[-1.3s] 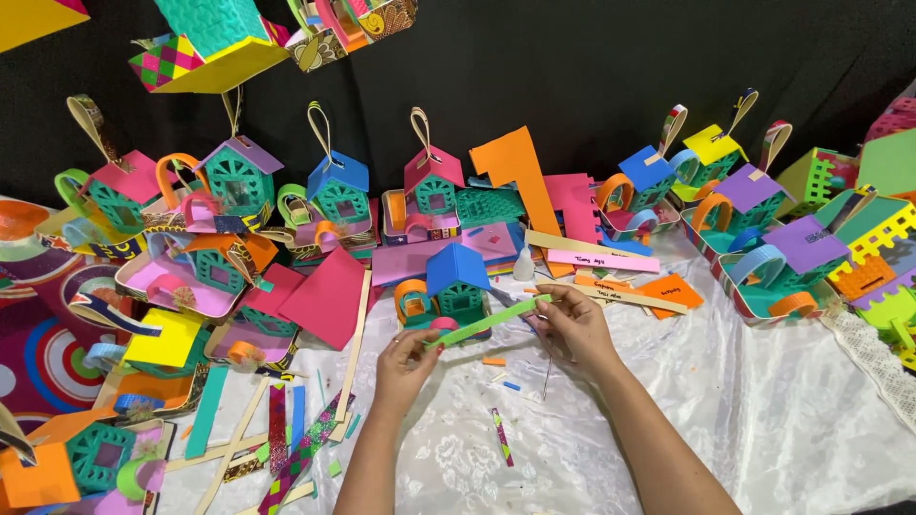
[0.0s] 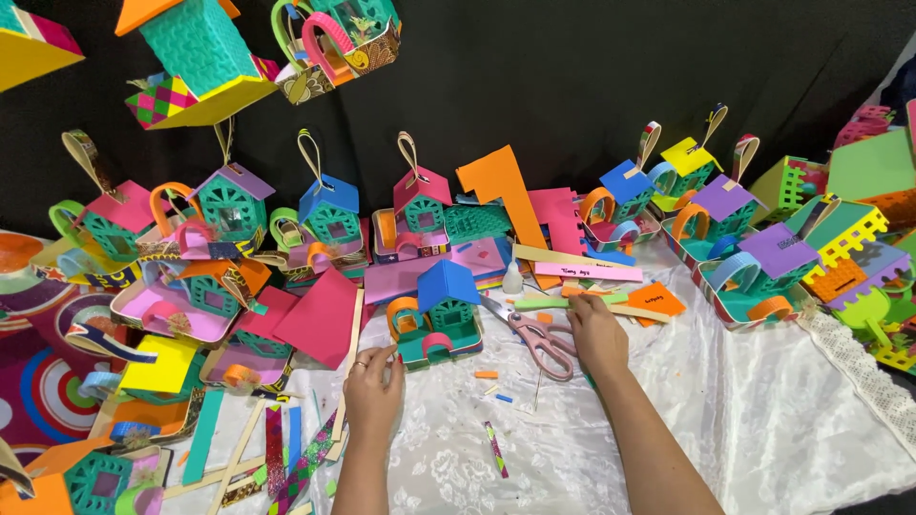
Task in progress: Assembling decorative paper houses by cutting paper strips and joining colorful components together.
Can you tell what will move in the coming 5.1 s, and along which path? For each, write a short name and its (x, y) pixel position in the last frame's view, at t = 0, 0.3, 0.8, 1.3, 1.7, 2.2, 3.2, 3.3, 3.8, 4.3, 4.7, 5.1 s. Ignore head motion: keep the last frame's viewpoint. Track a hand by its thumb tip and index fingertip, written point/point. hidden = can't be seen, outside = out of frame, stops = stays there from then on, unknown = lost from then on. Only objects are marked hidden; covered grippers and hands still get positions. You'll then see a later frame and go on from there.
light green foam strip: (565, 302) (566, 327) stops
large L-shaped orange foam sheet: (511, 196) (511, 196) (511, 196) (511, 196) (517, 199) (547, 199) (575, 181) (571, 183) (520, 213) (556, 188) (447, 306) (408, 347)
pink labeled strip: (588, 270) (588, 270) (588, 270) (609, 300) (629, 300) stops
beige labeled template strip: (618, 308) (642, 325) (638, 336) stops
left hand: (397, 363)/(397, 348) (396, 362)/(397, 349) (398, 362)/(398, 350) (395, 361)/(397, 349) (395, 361)/(396, 349) (395, 360)/(397, 349) (391, 359)/(394, 345) (392, 359)/(394, 346) (391, 359)/(394, 346) (379, 358)/(383, 340) (389, 365)/(399, 353) (422, 356)/(403, 343)
right hand: (571, 311)/(571, 299) (587, 309)/(587, 309) (602, 290)/(583, 257) (585, 277)/(580, 271) (546, 267)/(556, 263) (572, 264)/(583, 257) (577, 266)/(580, 259) (580, 265)/(585, 252) (557, 277)/(578, 260) (567, 272)/(570, 267) (526, 357)/(517, 326) (498, 392)/(492, 362)

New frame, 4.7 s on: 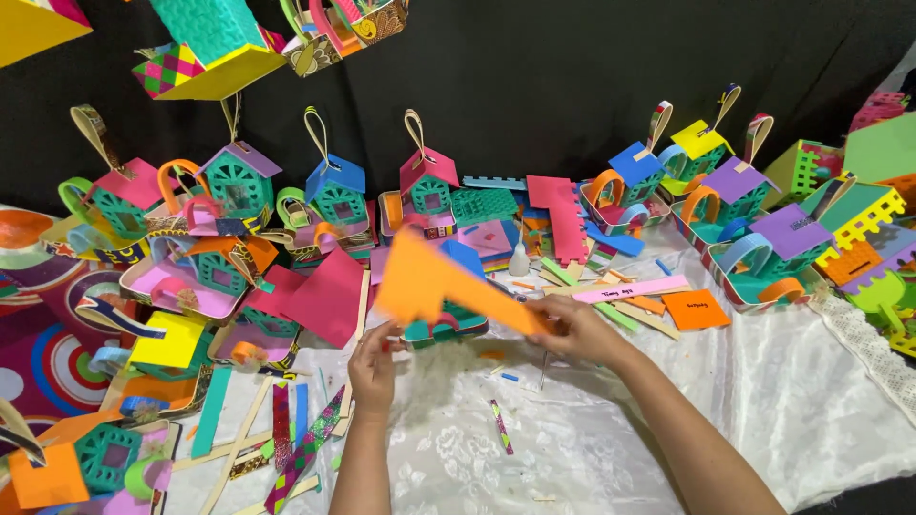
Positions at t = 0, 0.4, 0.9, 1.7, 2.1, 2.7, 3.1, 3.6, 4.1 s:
large L-shaped orange foam sheet: (451, 286) (412, 327) (388, 331) (409, 320) (413, 308) (395, 300) (397, 294) (403, 287) (402, 283)
pink labeled strip: (630, 289) (630, 289) (625, 294) (468, 363) (461, 367) (448, 352) (446, 347) (440, 347) (439, 343)
left hand: (393, 345)/(403, 335) (426, 338)/(407, 325) (398, 336)/(386, 319) (424, 334)/(427, 322) (445, 335)/(446, 336) (422, 337)/(415, 316) (434, 339)/(427, 323) (433, 338)/(427, 321) (426, 336)/(421, 321)
right hand: (530, 339)/(522, 308) (502, 374)/(497, 344) (602, 302)/(589, 290) (463, 353)/(464, 337) (451, 357)/(456, 342) (463, 369)/(461, 348) (458, 367)/(461, 349) (458, 367)/(456, 348) (453, 382)/(454, 347)

